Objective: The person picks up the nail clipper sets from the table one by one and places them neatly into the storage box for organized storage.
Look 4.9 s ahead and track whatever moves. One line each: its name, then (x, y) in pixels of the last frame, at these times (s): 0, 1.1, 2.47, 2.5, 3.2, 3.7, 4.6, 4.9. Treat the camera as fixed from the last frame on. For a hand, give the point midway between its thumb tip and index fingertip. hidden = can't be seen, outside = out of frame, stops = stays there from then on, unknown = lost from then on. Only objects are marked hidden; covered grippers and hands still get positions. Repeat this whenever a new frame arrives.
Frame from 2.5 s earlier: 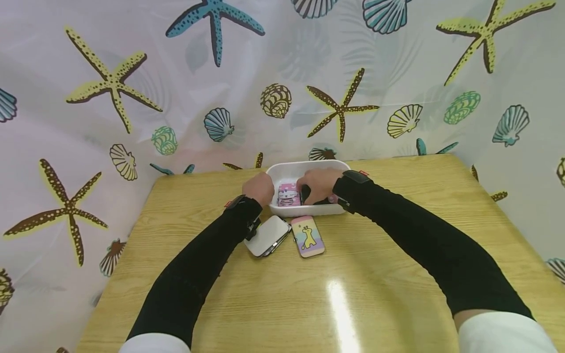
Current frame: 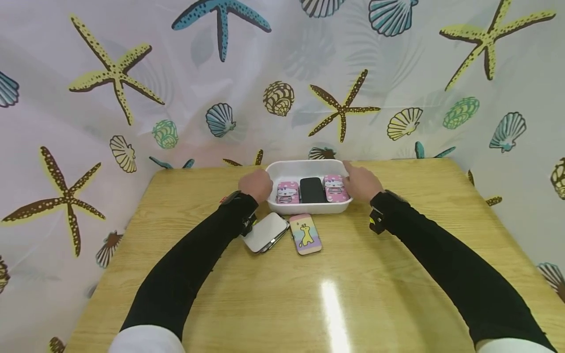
white nail clipper case: (265, 231) (268, 230) (280, 197) (280, 194) (292, 185) (296, 190) stops
left hand: (269, 185) (280, 235) (288, 198) (289, 195) (298, 186) stops

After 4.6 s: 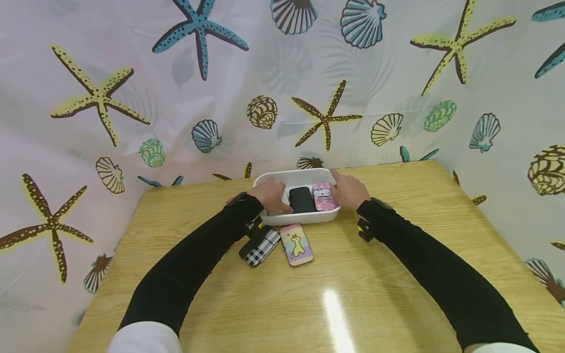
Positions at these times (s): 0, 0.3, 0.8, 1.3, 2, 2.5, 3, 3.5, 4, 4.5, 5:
pastel giraffe nail clipper case: (297, 245) (297, 245) (297, 245) (297, 245) (301, 244) (302, 246) (311, 243) (316, 208) (316, 193) (322, 192) (325, 195)
left hand: (289, 200) (288, 200) (290, 199) (301, 231) (304, 244) (306, 249) (314, 243) (320, 212) (317, 194) (322, 195) (328, 195)

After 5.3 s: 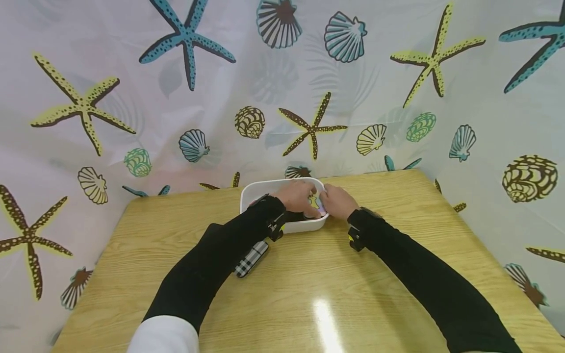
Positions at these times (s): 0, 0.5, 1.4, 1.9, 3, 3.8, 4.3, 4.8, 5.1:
black and white plaid nail clipper case: (250, 256) (250, 256) (250, 256) (249, 254) (252, 260) (265, 249) (281, 213) (286, 202) (288, 205)
left hand: (318, 203) (319, 203) (292, 207) (267, 248) (261, 259) (279, 246) (291, 210) (294, 196) (296, 202)

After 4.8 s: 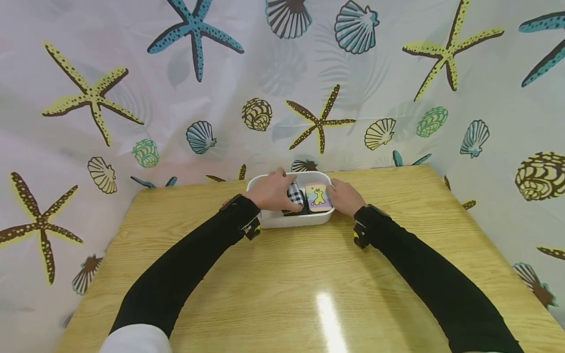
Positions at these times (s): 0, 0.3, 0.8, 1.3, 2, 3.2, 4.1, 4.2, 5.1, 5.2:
left hand: (300, 191) (302, 196) (304, 202) (306, 202) (314, 193) (275, 202) (230, 233) (229, 233) (233, 227) (235, 225)

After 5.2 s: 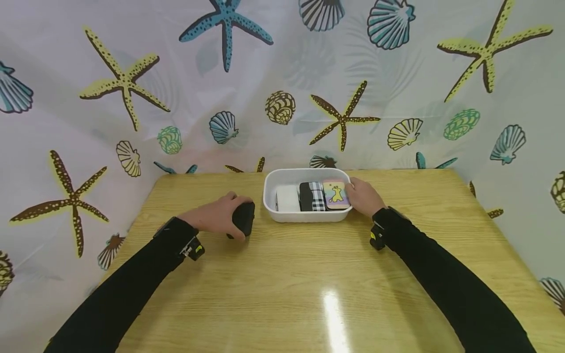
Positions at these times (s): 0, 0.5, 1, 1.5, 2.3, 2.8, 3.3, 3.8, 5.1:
black nail clipper case: (242, 219) (263, 203) (282, 194) (289, 194) (287, 197) stops
left hand: (253, 217) (273, 203) (289, 191) (298, 191) (296, 193) (295, 195) (295, 196) (294, 196) (270, 185)

